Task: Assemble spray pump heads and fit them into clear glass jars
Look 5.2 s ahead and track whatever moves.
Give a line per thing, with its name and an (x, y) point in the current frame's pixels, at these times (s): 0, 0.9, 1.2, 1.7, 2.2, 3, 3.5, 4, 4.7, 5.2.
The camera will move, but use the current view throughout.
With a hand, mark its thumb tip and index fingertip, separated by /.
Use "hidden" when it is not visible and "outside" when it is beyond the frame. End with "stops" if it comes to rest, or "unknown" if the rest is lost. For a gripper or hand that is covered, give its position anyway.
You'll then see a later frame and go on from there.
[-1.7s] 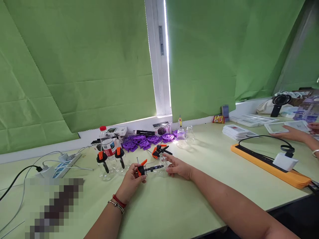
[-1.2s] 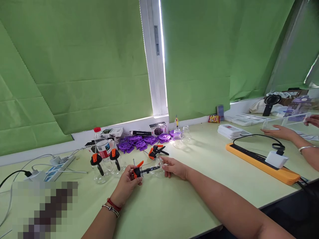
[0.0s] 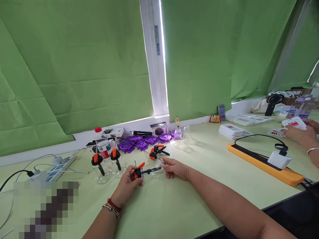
right hand: (162, 166)/(158, 159) (165, 176)/(159, 157) (165, 175)/(159, 158) (163, 172)/(158, 159) (164, 175)/(159, 156) (164, 174)/(160, 154) (165, 176)/(159, 157) (164, 172)/(158, 158) (165, 171)/(160, 154) (163, 166)/(159, 163)

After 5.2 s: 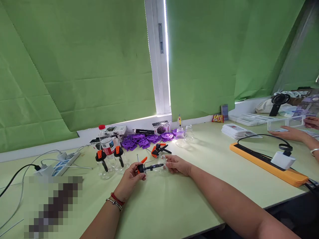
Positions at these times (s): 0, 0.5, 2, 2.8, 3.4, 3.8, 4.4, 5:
black and orange spray pump head: (143, 167) (142, 167) (143, 168) (141, 168) (96, 173) (97, 172) stops
clear glass jar: (158, 167) (157, 166) (158, 167) (157, 176) (104, 187) stops
black and orange spray pump head: (156, 152) (156, 152) (156, 152) (156, 152) (156, 152) (156, 152) (156, 152) (148, 167)
left hand: (145, 173)/(144, 165) (145, 172)/(143, 164) (145, 172)/(144, 165) (144, 172)/(141, 158) (101, 172)/(93, 162) (100, 173)/(95, 165) (135, 165)/(129, 156) (152, 167)/(148, 162)
right hand: (165, 164)/(161, 161) (166, 171)/(161, 153) (166, 171)/(160, 155) (166, 190)/(158, 166) (163, 184)/(157, 168) (162, 183)/(158, 169) (165, 158)/(156, 151) (154, 173)/(152, 166)

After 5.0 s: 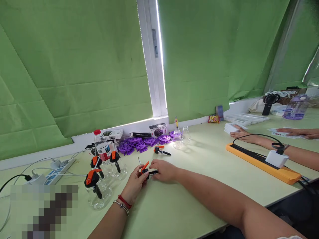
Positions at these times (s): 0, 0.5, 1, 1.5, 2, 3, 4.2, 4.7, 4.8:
clear glass jar: (177, 137) (177, 137) (176, 137) (177, 139) (167, 151) (169, 166) (158, 172) stops
left hand: (149, 171)/(146, 166) (146, 170)/(143, 166) (144, 170)/(142, 166) (145, 171)/(143, 167) (145, 171)/(143, 167) (141, 170)/(140, 164) (146, 173)/(144, 167) stops
right hand: (152, 177)/(149, 170) (175, 144)/(182, 137) (172, 146)/(180, 139) (173, 145)/(181, 139) (169, 159)/(169, 144) (180, 169)/(172, 157) (167, 178)/(161, 161) (165, 169)/(162, 160) (164, 166)/(162, 160)

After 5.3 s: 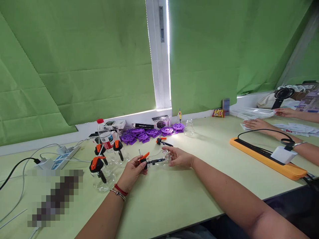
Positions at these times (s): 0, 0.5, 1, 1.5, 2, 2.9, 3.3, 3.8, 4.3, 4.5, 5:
left hand: (147, 162)/(145, 156) (147, 161)/(145, 156) (145, 160)/(143, 156) (146, 160)/(143, 158) (145, 160)/(143, 158) (147, 163)/(144, 157) (148, 166)/(144, 157) (149, 166)/(139, 151) (149, 168)/(142, 152) (149, 170)/(144, 153) (150, 170)/(147, 155)
right hand: (170, 166)/(162, 148) (167, 155)/(163, 155) (167, 151)/(163, 146) (167, 161)/(162, 147) (166, 153)/(162, 153) (168, 160)/(162, 146) (167, 158)/(162, 147) (169, 159)/(163, 146) (169, 162)/(162, 147) stops

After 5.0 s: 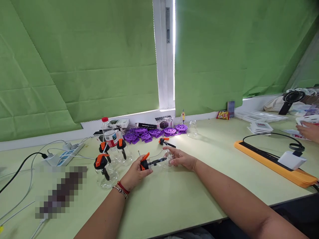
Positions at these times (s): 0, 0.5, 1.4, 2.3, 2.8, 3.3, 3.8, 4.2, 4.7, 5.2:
right hand: (171, 162)/(164, 149) (169, 155)/(164, 156) (170, 156)/(165, 152) (172, 165)/(164, 148) (171, 162)/(164, 155) (170, 159)/(168, 160) (169, 154)/(169, 163) (172, 167)/(164, 148) (169, 158)/(165, 157) (169, 152)/(166, 160)

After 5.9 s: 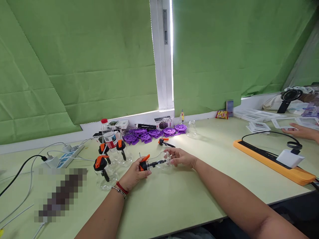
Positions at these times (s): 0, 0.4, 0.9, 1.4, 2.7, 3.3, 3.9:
right hand: (170, 162)/(164, 152) (169, 159)/(165, 157) (168, 155)/(166, 160) (171, 167)/(164, 148) (169, 160)/(165, 158) (168, 155)/(163, 152) (170, 162)/(164, 151)

